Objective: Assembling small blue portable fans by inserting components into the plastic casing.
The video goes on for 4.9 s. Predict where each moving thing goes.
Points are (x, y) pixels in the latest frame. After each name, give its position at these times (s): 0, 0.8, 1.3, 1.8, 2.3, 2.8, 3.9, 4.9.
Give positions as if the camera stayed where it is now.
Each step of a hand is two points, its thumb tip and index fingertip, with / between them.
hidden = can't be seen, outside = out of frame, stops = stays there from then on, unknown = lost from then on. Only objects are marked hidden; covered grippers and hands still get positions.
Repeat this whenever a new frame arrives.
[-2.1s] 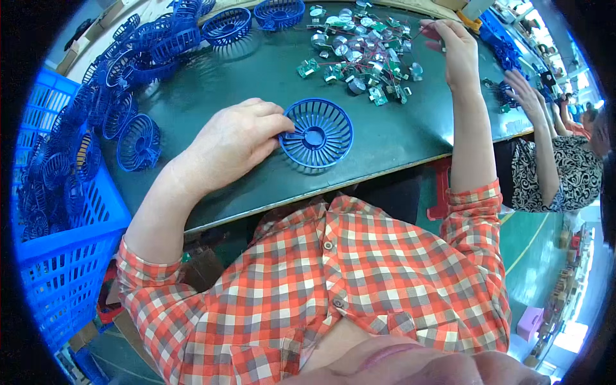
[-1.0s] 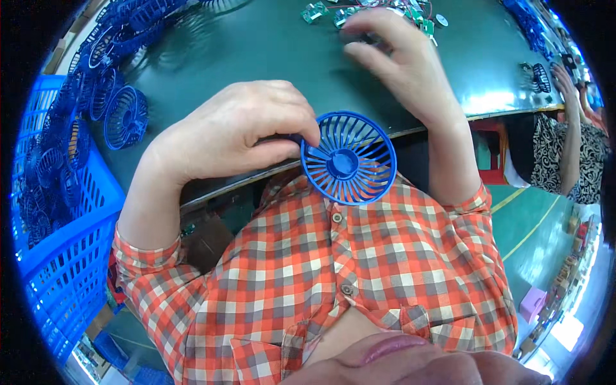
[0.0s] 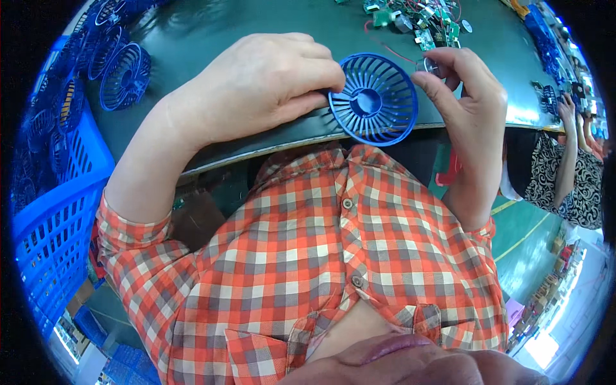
blue fan grille casing: (372, 99) (358, 97) (375, 89) (496, 51) (513, 62) stops
blue fan grille casing: (125, 77) (125, 77) (125, 77) (150, 78) (281, 5) (294, 38) (345, 115) (344, 118)
small motor with wired circuit board: (429, 65) (371, 94) (366, 89) hidden hidden hidden hidden hidden
small motor with wired circuit board: hidden hidden hidden hidden hidden (496, 27) (441, 89) (414, 79)
left hand: (313, 99)/(331, 84) (318, 99)/(331, 84) (310, 90)/(329, 69) (162, 37)/(152, 32) (281, 59)/(303, 41) (282, 76)/(296, 15) (279, 108)/(306, 97) (283, 107)/(304, 95)
right hand: (418, 76)/(428, 54) (367, 109)/(370, 79) (376, 133)/(365, 95) (492, 58)/(498, 52) (451, 9)/(449, 13) outside (432, 44)/(432, 46) (416, 87)/(425, 71)

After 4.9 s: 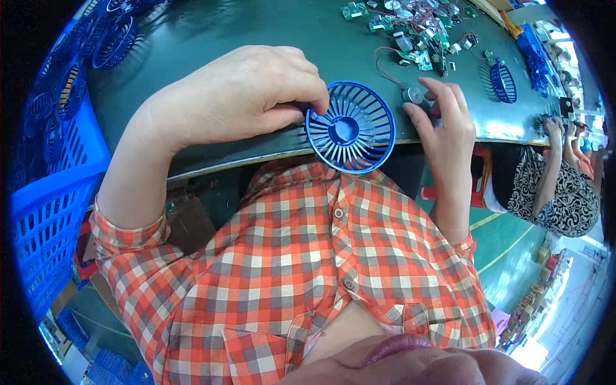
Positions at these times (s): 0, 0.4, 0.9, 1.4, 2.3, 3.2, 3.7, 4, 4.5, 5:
blue fan grille casing: (350, 127) (358, 115) (347, 111) (347, 109) (507, 80) stops
blue fan grille casing: hidden hidden hidden hidden hidden (342, 28) (351, 33) (356, 46) (374, 97) (367, 103)
small motor with wired circuit board: (412, 95) (373, 113) (357, 109) (344, 110) hidden hidden hidden hidden hidden hidden
small motor with wired circuit board: hidden hidden hidden hidden hidden (493, 50) (434, 94) (436, 99) (448, 99) (375, 102)
left hand: (290, 113)/(311, 104) (313, 112)/(321, 100) (303, 112)/(316, 97) (278, 33)/(287, 17) unknown
right hand: (413, 103)/(422, 88) (376, 128)/(376, 101) (358, 128)/(356, 94) (352, 155)/(341, 116) (504, 81)/(515, 77) (502, 39)/(504, 34) (456, 64)/(458, 58) (442, 90)/(449, 91) (448, 101)/(455, 98) (382, 112)/(377, 87)

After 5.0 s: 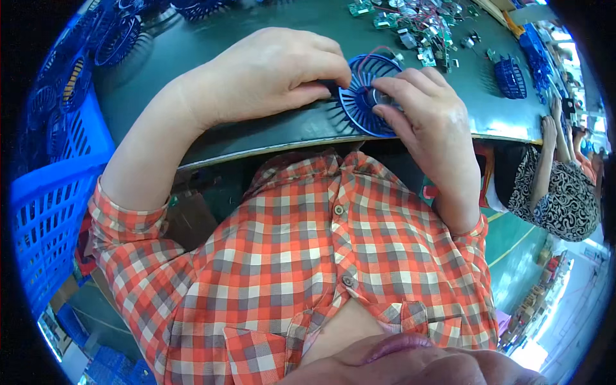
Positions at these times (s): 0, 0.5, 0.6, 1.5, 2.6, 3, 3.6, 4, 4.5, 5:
blue fan grille casing: (372, 95) (367, 91) (367, 89) (510, 102) (524, 111) stops
blue fan grille casing: (200, 6) (200, 6) (200, 6) outside (377, 86) (378, 96) (364, 96) (375, 100) (495, 79) (512, 87)
small motor with wired circuit board: hidden hidden hidden (462, 44) (478, 87) (407, 82) (371, 100) (367, 102) hidden hidden
left hand: (325, 89)/(340, 78) (321, 89)/(336, 77) (323, 88)/(337, 77) (304, 31)/(316, 20) (311, 85)/(332, 74) (328, 93)/(342, 84) (328, 91)/(338, 82) (324, 100)/(347, 84) outside outside
right hand: (385, 106)/(380, 82) (377, 109)/(372, 78) (374, 128)/(373, 83) (500, 94)/(511, 89) (475, 81)/(483, 87) (403, 90)/(409, 67) (376, 113)/(368, 85) (365, 153)/(365, 109) (488, 85)/(496, 75) (469, 44)/(471, 29)

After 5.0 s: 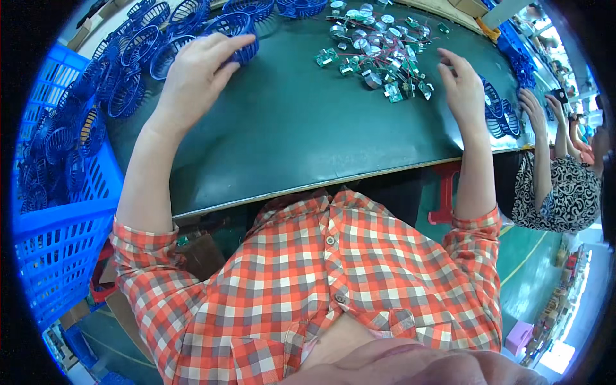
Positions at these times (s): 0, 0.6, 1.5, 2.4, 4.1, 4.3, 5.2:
blue fan grille casing: (233, 38) (213, 36) (324, 115) (349, 136) (350, 149) (351, 149) (432, 97)
small motor with wired circuit board: hidden (465, 64) (441, 113) (444, 119) (361, 148) (360, 147) hidden
left hand: (231, 59)/(251, 37) (216, 46)/(215, 38) (283, 132)/(307, 103) (300, 142)/(322, 126) (315, 158)/(327, 144) (314, 159)/(326, 145) (241, 67)/(241, 43)
right hand: (441, 65)/(442, 49) (487, 57)/(484, 55) (440, 114)/(443, 101) (437, 117)/(445, 114) (366, 156)/(361, 138) (364, 157)/(359, 137) (425, 124)/(433, 101)

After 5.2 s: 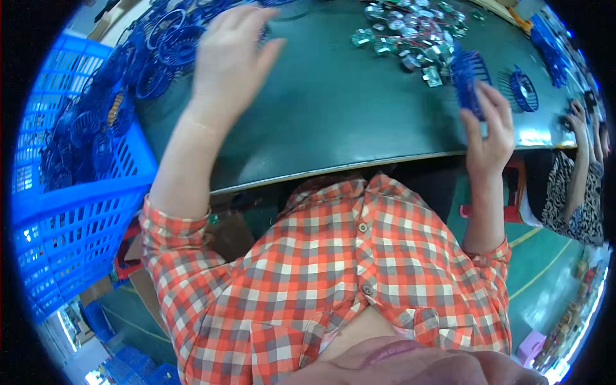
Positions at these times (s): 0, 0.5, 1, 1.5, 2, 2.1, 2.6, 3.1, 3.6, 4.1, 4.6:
blue fan grille casing: (471, 83) (519, 86) (519, 86) (519, 86) (519, 86) (519, 86) hidden hidden hidden hidden hidden
blue fan grille casing: (252, 31) (363, 93) (366, 96) (376, 110) (379, 133) (380, 135) (376, 142) (376, 154) (376, 139) (370, 116) (377, 126)
small motor with wired circuit board: hidden hidden hidden hidden hidden hidden outside (400, 84) (417, 90) (387, 114) (380, 110)
left hand: (277, 45)/(276, 22) (339, 122)/(342, 110) (329, 114)/(342, 89) (334, 120)/(347, 103) (340, 132)/(354, 120) (337, 134)/(354, 122) (332, 141)/(347, 130) (332, 148)/(345, 138) (336, 135)/(346, 127) (333, 120)/(342, 111) (371, 114)/(378, 106)
right hand: (463, 110)/(472, 87) (476, 59)/(477, 46) (451, 6)/(449, 5) (480, 13)/(477, 13) (497, 23)/(493, 23) (471, 32)/(469, 34) (509, 10)/(501, 7) (409, 51)/(402, 39) (423, 91)/(426, 79) (392, 121)/(393, 100) (406, 117)/(394, 100)

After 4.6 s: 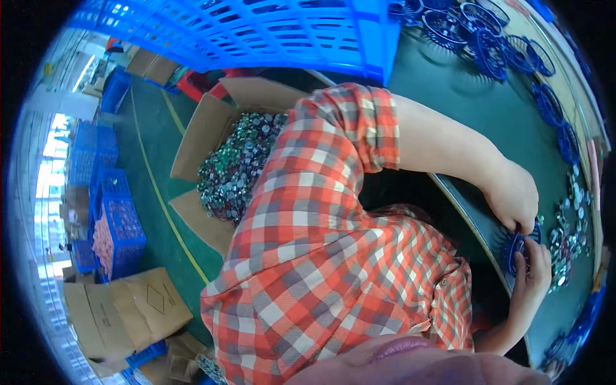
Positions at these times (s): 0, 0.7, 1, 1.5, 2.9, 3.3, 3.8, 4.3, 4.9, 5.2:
blue fan grille casing: (520, 248) (524, 236) (544, 253) (566, 296) hidden (568, 301) stops
blue fan grille casing: (489, 55) (489, 55) hidden hidden (554, 214) (563, 156) (543, 241) (523, 243) stops
small motor with wired circuit board: (521, 239) (518, 229) (543, 256) hidden hidden hidden hidden hidden hidden hidden
small motor with wired circuit board: hidden hidden hidden hidden hidden hidden (536, 247) (533, 260) (519, 244) (519, 241)
left hand: (512, 232)/(515, 232) (501, 212)/(513, 213) (532, 96)/(545, 86) (531, 85)/(526, 77) (548, 194)/(555, 192) (542, 140)/(547, 135) (522, 200)/(530, 203) (502, 208)/(513, 214) (505, 219)/(514, 219) (501, 215)/(513, 216)
right hand: (522, 257)/(528, 242) (495, 257)/(517, 233) (519, 268)/(541, 257) (560, 297)/(570, 296) unknown

